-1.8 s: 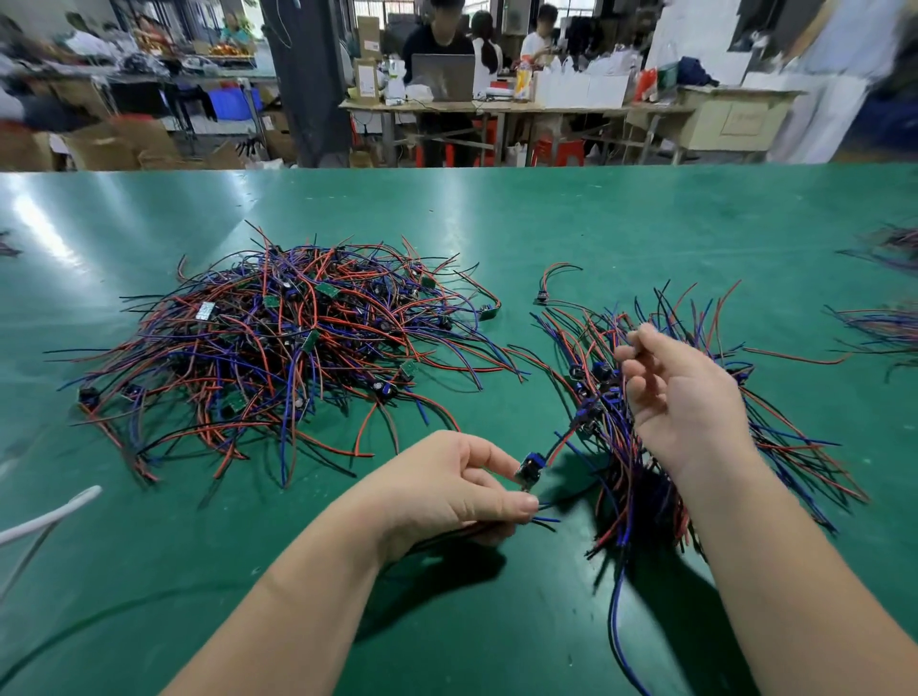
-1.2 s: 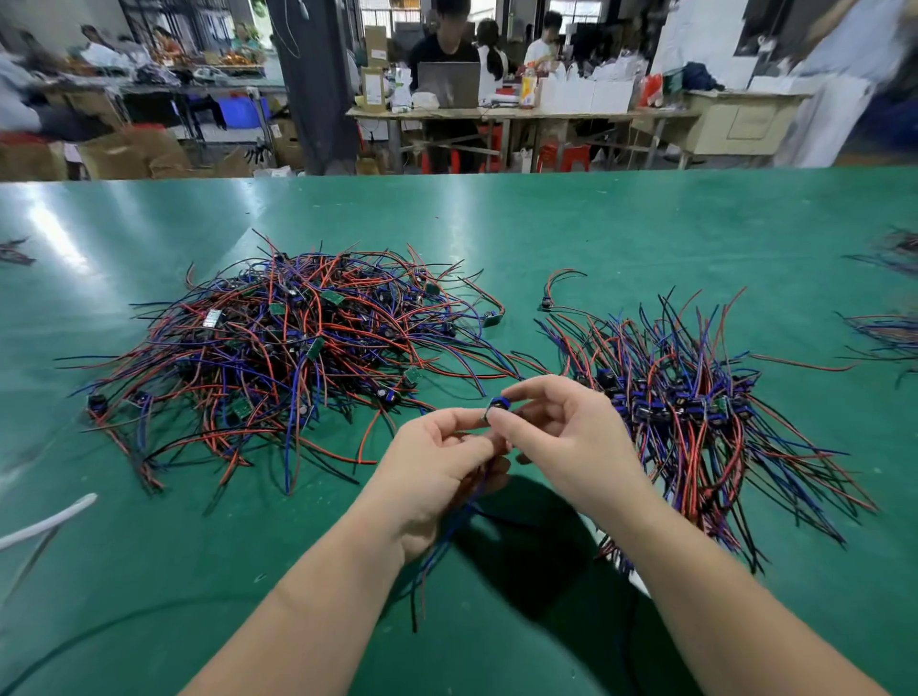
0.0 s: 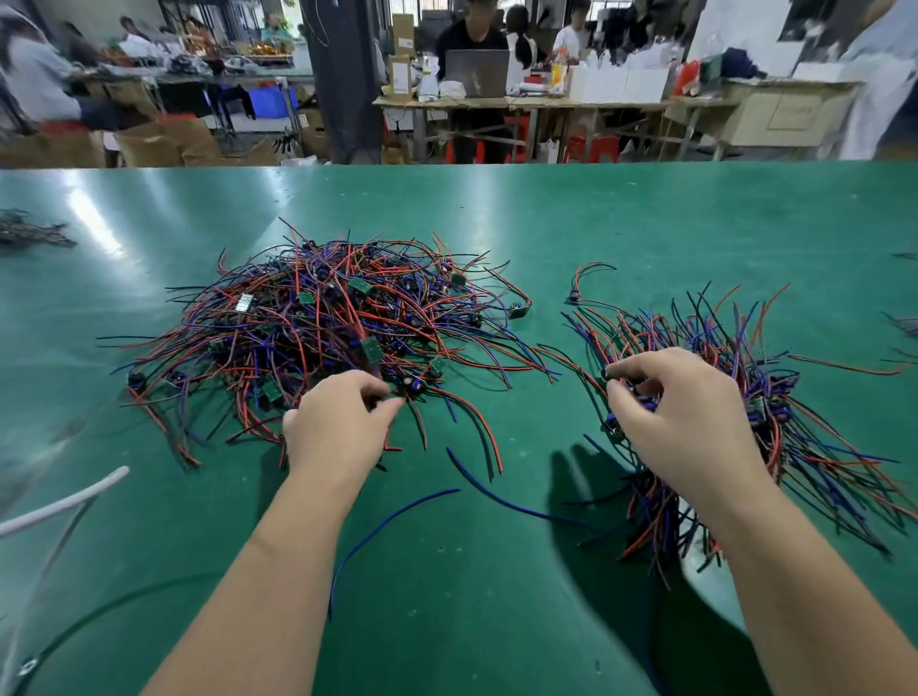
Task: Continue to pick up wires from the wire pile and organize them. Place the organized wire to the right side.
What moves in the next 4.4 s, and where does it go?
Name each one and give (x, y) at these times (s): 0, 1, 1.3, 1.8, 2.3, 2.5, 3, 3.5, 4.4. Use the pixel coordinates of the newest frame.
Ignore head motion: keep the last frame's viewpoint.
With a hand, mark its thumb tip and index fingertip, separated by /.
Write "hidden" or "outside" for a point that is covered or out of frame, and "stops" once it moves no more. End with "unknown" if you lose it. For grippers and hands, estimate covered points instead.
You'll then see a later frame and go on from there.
small circuit module with colored wires: (376, 395) (592, 365) (553, 411) (547, 430) (516, 392) (532, 404) (540, 403) (487, 375) (704, 364)
left hand: (398, 386)/(389, 382) (576, 447)/(584, 424) (584, 428)/(545, 401) (566, 440)/(554, 430) (516, 369)/(532, 387) (525, 376)/(528, 407) (549, 417)/(541, 381) (499, 385)/(485, 378) (424, 413)/(409, 372)
right hand: (615, 378)/(604, 369) (606, 350)/(590, 344) (557, 393)/(559, 395) (658, 339)/(662, 350) (585, 374)/(594, 337) (524, 428)/(528, 376) (557, 385)/(533, 386) (769, 338)/(764, 326) (718, 360)/(703, 356)

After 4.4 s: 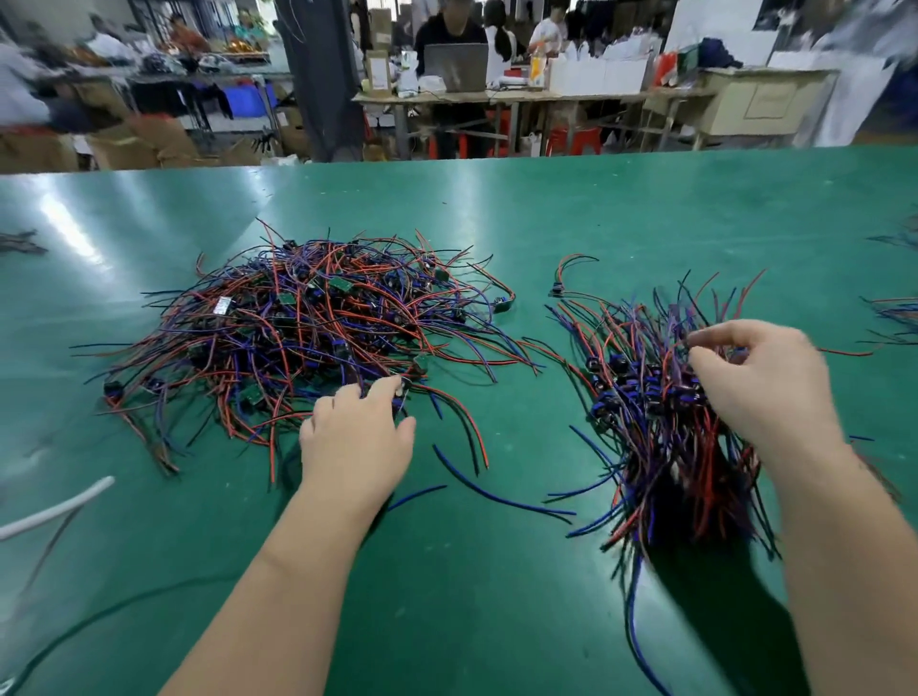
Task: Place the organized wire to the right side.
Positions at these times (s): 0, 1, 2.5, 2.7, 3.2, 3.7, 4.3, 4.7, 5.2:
small circuit module with colored wires: (394, 395) (532, 399) (505, 371) (505, 365) (491, 399) (514, 407) (456, 382) (613, 382) (680, 392)
left hand: (409, 411)/(393, 370) (525, 418)/(529, 366) (497, 380)/(491, 346) (499, 380)/(496, 339) (506, 402)/(514, 345) (521, 414)/(529, 380) (477, 383)/(465, 358) (498, 419)/(494, 364) (415, 413)/(398, 392)
right hand: (699, 347)/(685, 344) (548, 386)/(556, 364) (695, 303)/(682, 323) (677, 312)/(661, 334) (520, 383)/(509, 394) (566, 357)/(559, 374) (597, 340)/(584, 330) (603, 343)/(596, 323) (662, 374)/(683, 364)

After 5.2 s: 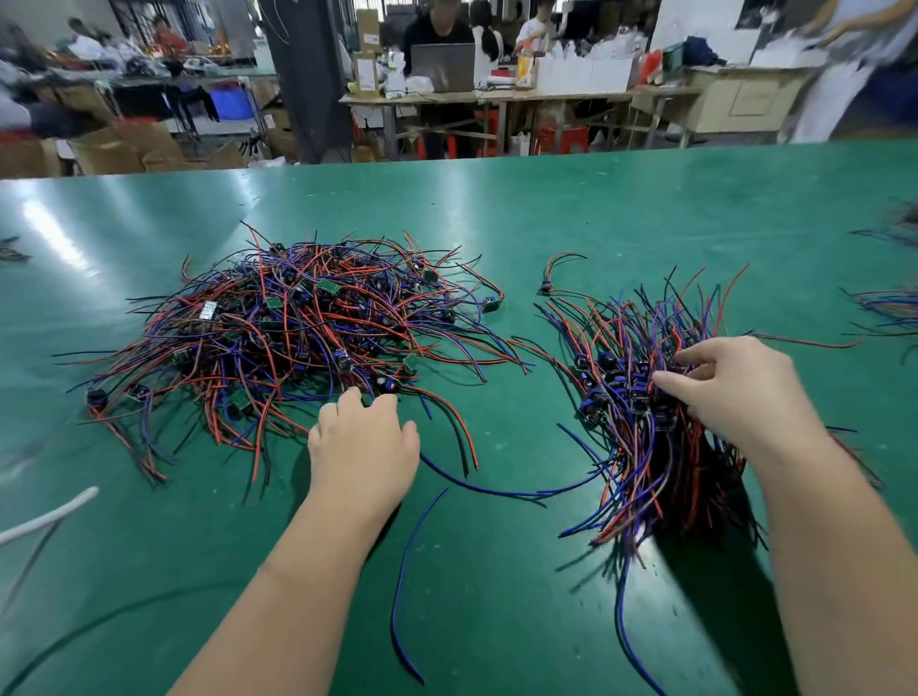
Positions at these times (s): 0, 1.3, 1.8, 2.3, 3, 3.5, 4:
small circuit module with colored wires: (359, 400) (504, 401) (481, 400) (510, 416) (471, 387) (524, 373) (510, 395)
left hand: (405, 414)/(388, 394) (553, 486)/(570, 477) (495, 395)/(478, 387) (530, 431)/(513, 396) (490, 381)/(486, 378) (513, 368)/(483, 391) (513, 397)/(500, 375)
right hand: (649, 369)/(670, 360) (508, 421)/(509, 379) (501, 394)/(490, 399) (510, 393)/(524, 408) (646, 313)/(631, 325) (527, 365)/(503, 356) (524, 383)/(512, 371)

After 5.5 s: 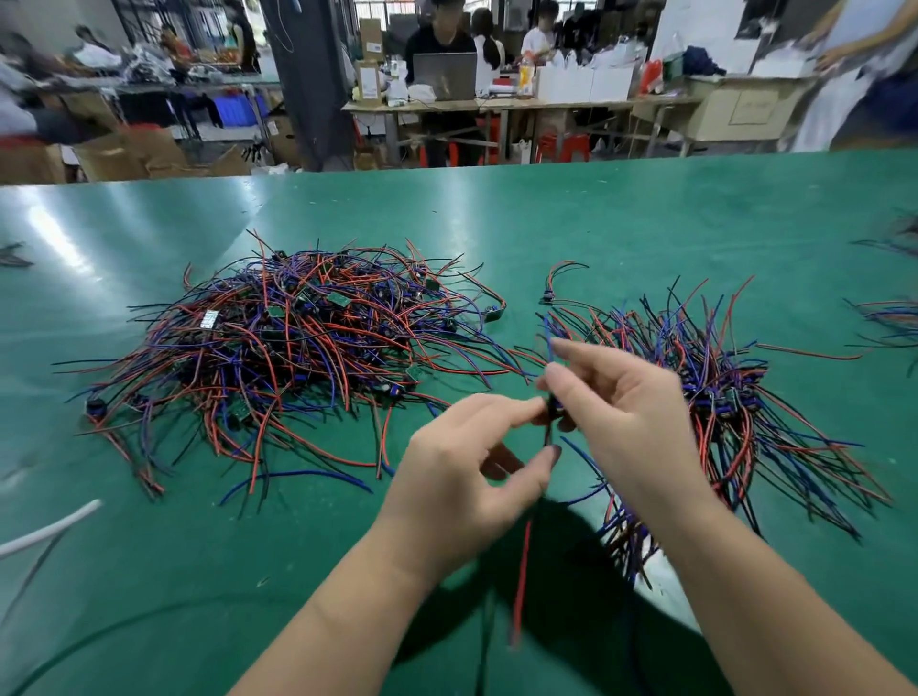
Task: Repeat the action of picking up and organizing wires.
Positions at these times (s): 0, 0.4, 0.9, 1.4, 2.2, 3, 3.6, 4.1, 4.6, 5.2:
small circuit module with colored wires: (555, 402) (692, 367) hidden hidden hidden hidden hidden hidden hidden hidden
small circuit module with colored wires: hidden hidden (328, 379) (501, 370) (505, 354) (516, 449) (515, 432) (557, 469) (488, 367) (553, 410)
left hand: (549, 445)/(539, 405) (414, 424)/(381, 393) (336, 336)/(344, 332) (614, 520)/(625, 496) (421, 363)/(442, 379) (550, 476)/(531, 471) (542, 427)/(554, 432) (576, 453)/(597, 465) (484, 382)/(481, 357) (559, 415)/(551, 401)
right hand: (545, 370)/(543, 343) (676, 365)/(683, 353) (601, 375)/(590, 354) (554, 374)/(526, 366) (544, 374)/(526, 347) (516, 432)/(492, 422) (525, 411)/(529, 411) (685, 316)/(653, 331) (503, 441)/(497, 398) (555, 375)/(562, 377)

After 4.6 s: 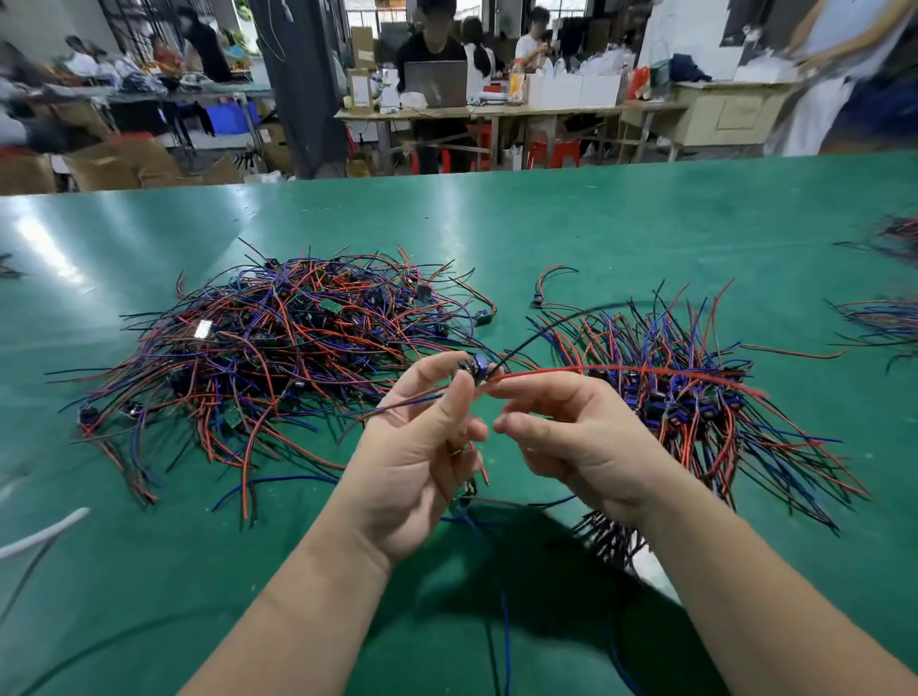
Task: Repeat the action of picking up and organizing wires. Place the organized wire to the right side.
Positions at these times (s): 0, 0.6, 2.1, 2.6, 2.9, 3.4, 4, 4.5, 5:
small circuit module with colored wires: (475, 370) (539, 411) (522, 471) (516, 474) (553, 425) (701, 400) hidden hidden hidden
small circuit module with colored wires: (465, 495) (465, 495) (465, 495) (465, 495) (465, 495) (463, 484) (469, 381) (516, 453) (555, 525)
left hand: (469, 385)/(466, 360) (543, 415)/(536, 402) (456, 380)/(488, 397) (447, 392)/(469, 400) (442, 393)/(463, 399) (461, 426)/(443, 437) (464, 371)/(479, 374) (536, 431)/(547, 459) (567, 508)/(578, 516)
right hand: (489, 442)/(484, 400) (539, 377)/(547, 379) (529, 389)/(521, 377) (490, 465)/(513, 466) (526, 401)/(554, 418) (713, 403)/(699, 389) (624, 370)/(600, 361) (516, 422)/(508, 430) (699, 312)/(672, 326)

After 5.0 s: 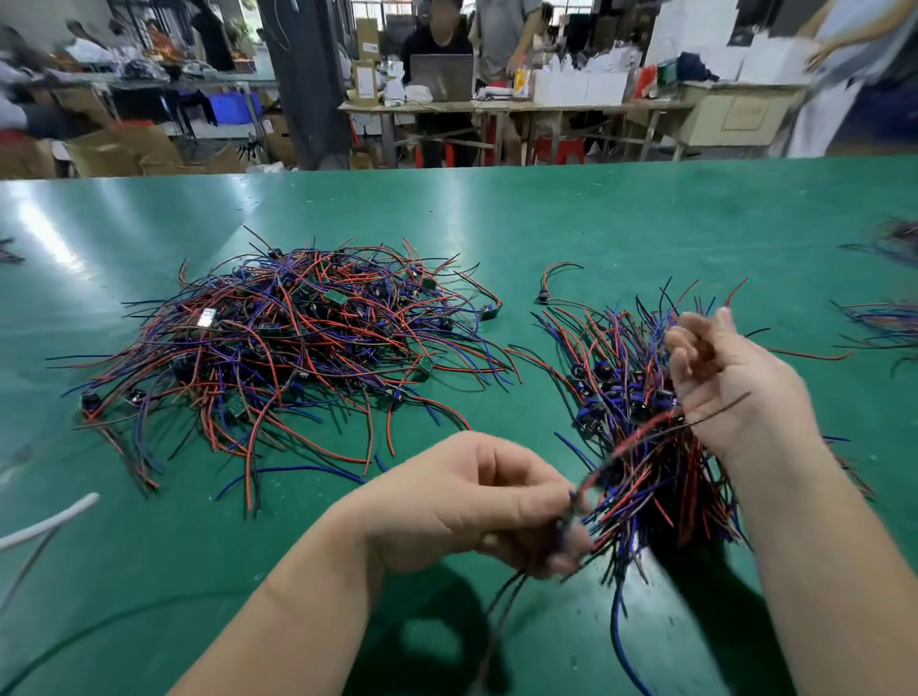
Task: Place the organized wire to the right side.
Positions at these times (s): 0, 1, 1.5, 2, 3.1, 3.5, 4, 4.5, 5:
small circuit module with colored wires: (568, 517) (531, 381) (555, 427) (548, 475) (692, 360) hidden hidden hidden hidden
small circuit module with colored wires: (393, 396) (393, 396) (393, 396) (393, 396) (393, 396) (393, 394) (375, 380) (404, 414) (547, 412)
left hand: (578, 501)/(589, 509) (536, 394)/(521, 402) (571, 432)/(563, 460) (570, 484)/(555, 511) (434, 432)/(407, 406) (433, 409)/(408, 378) (388, 370)/(391, 369) (436, 421)/(413, 404) (544, 429)/(550, 404)
right hand: (709, 310)/(682, 323) (550, 360)/(534, 352) (542, 377)/(522, 391) (552, 388)/(541, 390) (696, 347)/(690, 351) (619, 356)/(607, 351) (575, 374)/(560, 373) (544, 393)/(531, 396) (540, 367)/(517, 385)

